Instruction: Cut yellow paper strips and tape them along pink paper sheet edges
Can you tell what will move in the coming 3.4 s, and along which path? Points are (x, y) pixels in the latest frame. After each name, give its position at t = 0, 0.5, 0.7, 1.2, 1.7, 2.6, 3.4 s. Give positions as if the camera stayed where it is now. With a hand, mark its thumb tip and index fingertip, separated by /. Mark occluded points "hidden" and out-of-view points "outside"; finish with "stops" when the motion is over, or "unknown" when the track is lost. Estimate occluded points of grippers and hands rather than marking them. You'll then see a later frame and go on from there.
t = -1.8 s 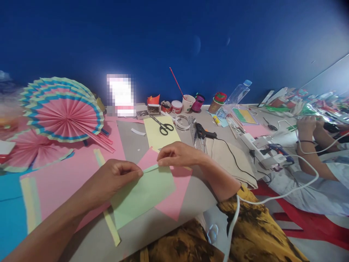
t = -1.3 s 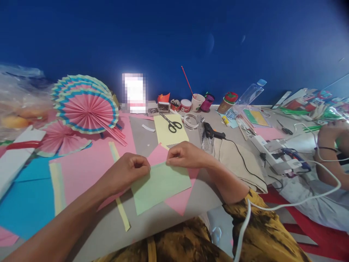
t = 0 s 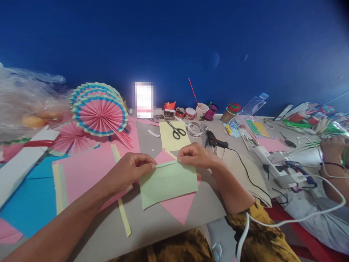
light green paper sheet: (168, 183) (165, 193) (163, 189) (158, 183) (163, 134) (154, 168) (157, 187)
left hand: (157, 166)/(157, 169) (157, 173)/(156, 179) (154, 169)/(150, 177) (149, 165)/(146, 172) (150, 150)/(151, 146) (138, 142)/(140, 143) (157, 167)/(158, 160)
right hand: (180, 161)/(182, 165) (165, 170)/(165, 175) (180, 164)/(179, 169) (170, 163)/(173, 166) (182, 138)/(182, 142) (175, 164)/(176, 162) (172, 170)/(162, 158)

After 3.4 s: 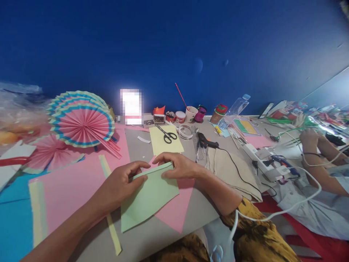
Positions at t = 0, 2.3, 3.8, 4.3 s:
light green paper sheet: (149, 196) (124, 148) (82, 148) (97, 148)
black-handled scissors: (166, 135) (165, 133) (129, 193) (138, 188)
left hand: (148, 175)/(150, 167) (138, 164)/(129, 183) (122, 158)/(129, 173) (127, 160)/(136, 173)
right hand: (163, 176)/(153, 165) (162, 144)/(164, 148) (127, 206)/(139, 209) (135, 198)/(142, 208)

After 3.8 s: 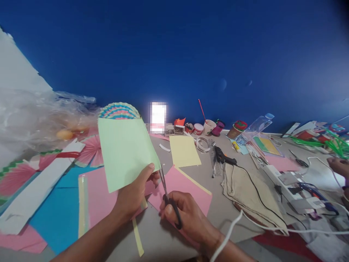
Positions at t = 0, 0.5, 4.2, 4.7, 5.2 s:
light green paper sheet: (127, 151) (136, 152) (149, 165) hidden hidden
black-handled scissors: (167, 198) (169, 195) (173, 188) (176, 187) (177, 186)
left hand: (155, 164)/(157, 178) (158, 167)/(163, 179) (151, 162)/(148, 173) unknown
right hand: (158, 209)/(163, 214) (161, 203)/(165, 214) (165, 196)/(171, 206) (167, 193)/(173, 204) (168, 192)/(172, 206)

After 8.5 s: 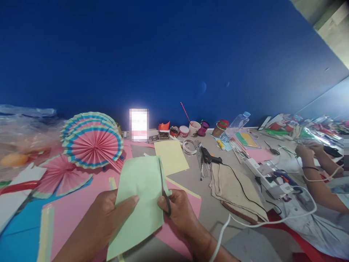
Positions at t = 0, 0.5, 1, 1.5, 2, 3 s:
light green paper sheet: (139, 204) (141, 206) (136, 184) (141, 181) (148, 184) (148, 184)
black-handled scissors: (164, 192) (166, 190) (171, 186) (179, 176) (197, 163) (191, 169)
thin green paper strip: hidden hidden (166, 184) (155, 211) (148, 235) (151, 199)
right hand: (155, 200)/(163, 209) (158, 195)/(165, 207) (161, 193)/(170, 202) (175, 188)/(182, 192) (196, 174)/(202, 173) (193, 175)/(195, 172)

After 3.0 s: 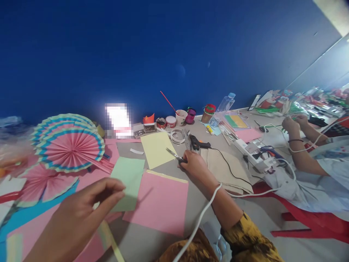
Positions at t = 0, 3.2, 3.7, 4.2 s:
black-handled scissors: (179, 158) (168, 160) stops
left hand: (129, 184)/(125, 187) (152, 227)/(157, 227) unknown
right hand: (182, 164)/(184, 160) (188, 155)/(191, 153) (183, 154)/(182, 155) (174, 137)/(176, 137)

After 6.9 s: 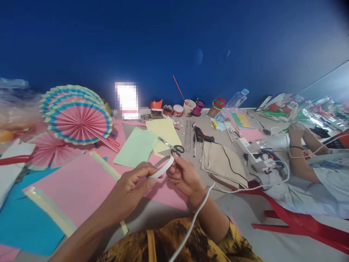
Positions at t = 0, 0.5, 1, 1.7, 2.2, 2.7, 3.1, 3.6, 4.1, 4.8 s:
white tape roll: (162, 167) (163, 170) (167, 169) (165, 183) (170, 174) (170, 177) (168, 179) (172, 180) (176, 194) (178, 209)
left hand: (157, 176)/(159, 181) (157, 176)/(157, 187) (158, 179)/(160, 183) (156, 188)/(159, 195) (156, 188)/(162, 189) (160, 187)/(162, 195) (159, 182)/(160, 187) (150, 178)/(151, 173) unknown
right hand: (172, 153)/(173, 167) (175, 165)/(171, 167) (183, 158)/(175, 164) (168, 181)/(171, 190) (180, 156)/(183, 173) (179, 161)/(180, 176) (170, 174)/(170, 182) (169, 171)/(169, 168) (165, 174)/(165, 182) (167, 185)/(169, 187)

